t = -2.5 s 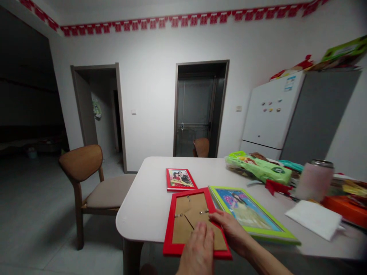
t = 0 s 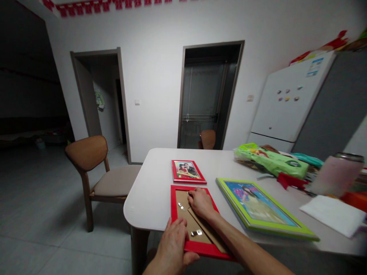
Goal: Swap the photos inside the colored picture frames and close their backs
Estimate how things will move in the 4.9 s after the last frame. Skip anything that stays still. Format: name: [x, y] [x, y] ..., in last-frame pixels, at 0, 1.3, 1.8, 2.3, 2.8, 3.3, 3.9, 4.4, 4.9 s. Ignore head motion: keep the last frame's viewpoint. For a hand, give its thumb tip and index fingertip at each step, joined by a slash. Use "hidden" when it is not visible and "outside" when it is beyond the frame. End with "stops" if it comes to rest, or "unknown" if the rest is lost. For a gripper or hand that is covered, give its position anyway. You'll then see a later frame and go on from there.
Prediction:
red picture frame: [196, 218] [201, 220] [204, 215] stops
brown frame backing board: [195, 218] [159, 207] [161, 213] [156, 208] stops
purple wedding photo: hidden [199, 215] [199, 215] [194, 187] [186, 198] [179, 208] [179, 184] [210, 206] [205, 208]
left hand: [198, 262]/[191, 227] [147, 208]/[147, 198] [154, 215]/[152, 200] [198, 208]/[199, 190] unknown
right hand: [190, 195]/[189, 195] [208, 205]/[207, 196] [219, 205]/[217, 192] [217, 199]/[214, 183] [220, 207]/[218, 202] [203, 206]/[200, 196] [188, 183]/[183, 180] [217, 199]/[209, 190] [211, 197]/[212, 200]

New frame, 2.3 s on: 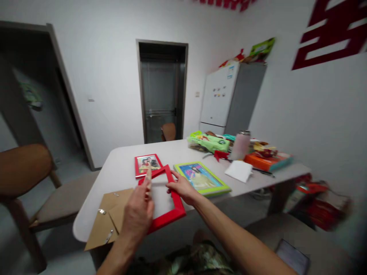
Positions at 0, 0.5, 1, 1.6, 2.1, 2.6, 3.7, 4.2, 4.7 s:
brown frame backing board: [111, 217] [111, 217] [111, 217] [111, 217] [111, 217] [111, 217] [149, 192] [164, 193] [156, 200]
purple wedding photo: [149, 180] [143, 192] [138, 204] [133, 182] [165, 193] [162, 196] [176, 189] hidden hidden
right hand: [169, 185]/[167, 172] [174, 191]/[174, 187] [160, 195]/[159, 186] [139, 179]/[136, 177] [171, 185]/[165, 179] [167, 185]/[169, 186] [149, 209]/[149, 190] [169, 204]/[170, 196] [166, 206]/[163, 201]

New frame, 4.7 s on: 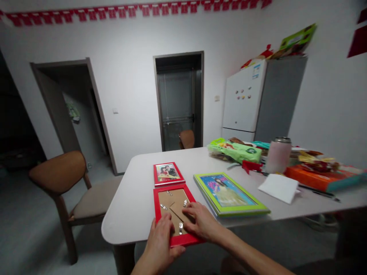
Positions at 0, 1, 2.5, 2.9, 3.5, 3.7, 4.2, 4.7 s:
red picture frame: [175, 213] [178, 218] [174, 217] [175, 218] [177, 220] [177, 219] [176, 215] [213, 185]
brown frame backing board: [175, 212] [171, 217] [168, 215] [169, 214] [171, 220] [172, 219] [173, 214] hidden
left hand: [182, 251]/[177, 225] [186, 262]/[173, 223] [183, 258]/[173, 228] [182, 259]/[174, 227] [181, 264]/[172, 233] [178, 263]/[169, 230] [186, 250]/[186, 223] [203, 193]/[186, 177]
right hand: [186, 220]/[183, 214] [188, 225]/[183, 211] [182, 241]/[177, 244] [166, 210]/[163, 214] [171, 194]/[172, 197] [171, 193]/[173, 195] [201, 197]/[196, 195] [224, 185]/[224, 176]

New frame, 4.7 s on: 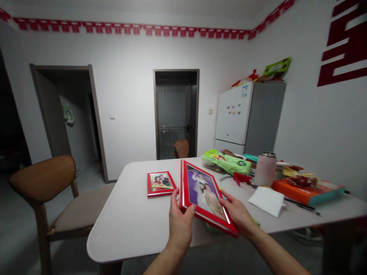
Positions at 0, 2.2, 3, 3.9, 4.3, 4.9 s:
red picture frame: [205, 196] [219, 203] stops
red picture frame: [161, 183] [170, 223] [169, 228] [167, 227] [166, 227] [167, 230]
brown frame backing board: hidden [161, 226] [161, 228] [154, 224] [155, 224] [152, 229]
purple wedding photo: [205, 195] [218, 202] stops
left hand: [196, 204]/[180, 188] [167, 256]/[176, 236] [167, 266]/[163, 244] [165, 268]/[160, 237] stops
right hand: [216, 197]/[216, 188] [184, 217]/[178, 216] [180, 217]/[178, 219] [162, 232]/[159, 231] [154, 214]/[154, 217] [163, 216]/[163, 208]

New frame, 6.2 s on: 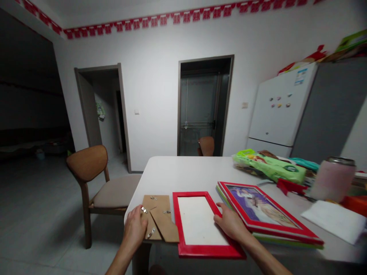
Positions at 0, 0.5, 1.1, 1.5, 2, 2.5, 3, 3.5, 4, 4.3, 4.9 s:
brown frame backing board: [159, 218] [147, 211] [147, 211] [147, 211] [147, 211] [147, 211] [147, 211] [155, 214] [190, 219] [202, 223] [203, 222]
photo of couple in red dress and dark suit: [200, 220] [195, 205] [170, 218] [172, 219] [175, 197] [204, 219] [200, 222] [202, 222] hidden hidden hidden
left hand: [145, 218]/[145, 205] [206, 226]/[211, 206] [155, 225]/[154, 212] [164, 233]/[162, 215] [172, 203]/[176, 199] [188, 229]/[182, 212] [192, 250]/[187, 222] [145, 242]/[146, 219] [191, 245]/[189, 224] [199, 248]/[195, 231] [206, 264]/[198, 234]
right hand: [218, 215]/[217, 203] [210, 205]/[211, 190] [219, 218]/[214, 209] [190, 215]/[189, 207] [190, 199]/[185, 198] [213, 209]/[205, 205] [208, 211]/[211, 212] [158, 232]/[160, 218] [209, 233]/[201, 219] [214, 237]/[205, 224] [214, 217]/[209, 216]

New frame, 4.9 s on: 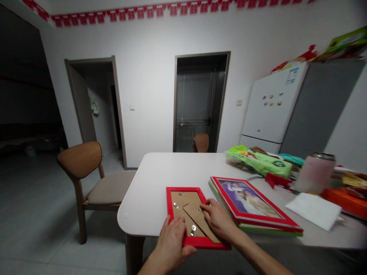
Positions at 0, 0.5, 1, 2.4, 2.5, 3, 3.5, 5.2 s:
green picture frame: [257, 229] [257, 229] [257, 229] [257, 229] [257, 229] [257, 229] [257, 229] [185, 188]
red picture frame: [250, 201] [250, 201] [250, 201] [250, 201] [250, 201] [250, 201] [250, 201] [186, 184]
red picture frame: [192, 215] [193, 216] [193, 216] [190, 221] [192, 223] [192, 223] [203, 194] [188, 171]
brown frame backing board: [192, 215] [194, 218] [193, 218] [178, 223] [182, 222] [187, 220] hidden hidden
photo of couple in red dress and dark suit: hidden hidden hidden hidden hidden hidden [206, 189] [189, 169]
left hand: [196, 254]/[189, 226] [196, 252]/[185, 220] [195, 253]/[186, 221] [192, 261]/[184, 224] [193, 267]/[184, 226] [196, 251]/[200, 238] [200, 194]/[190, 185] [175, 179]/[173, 179]

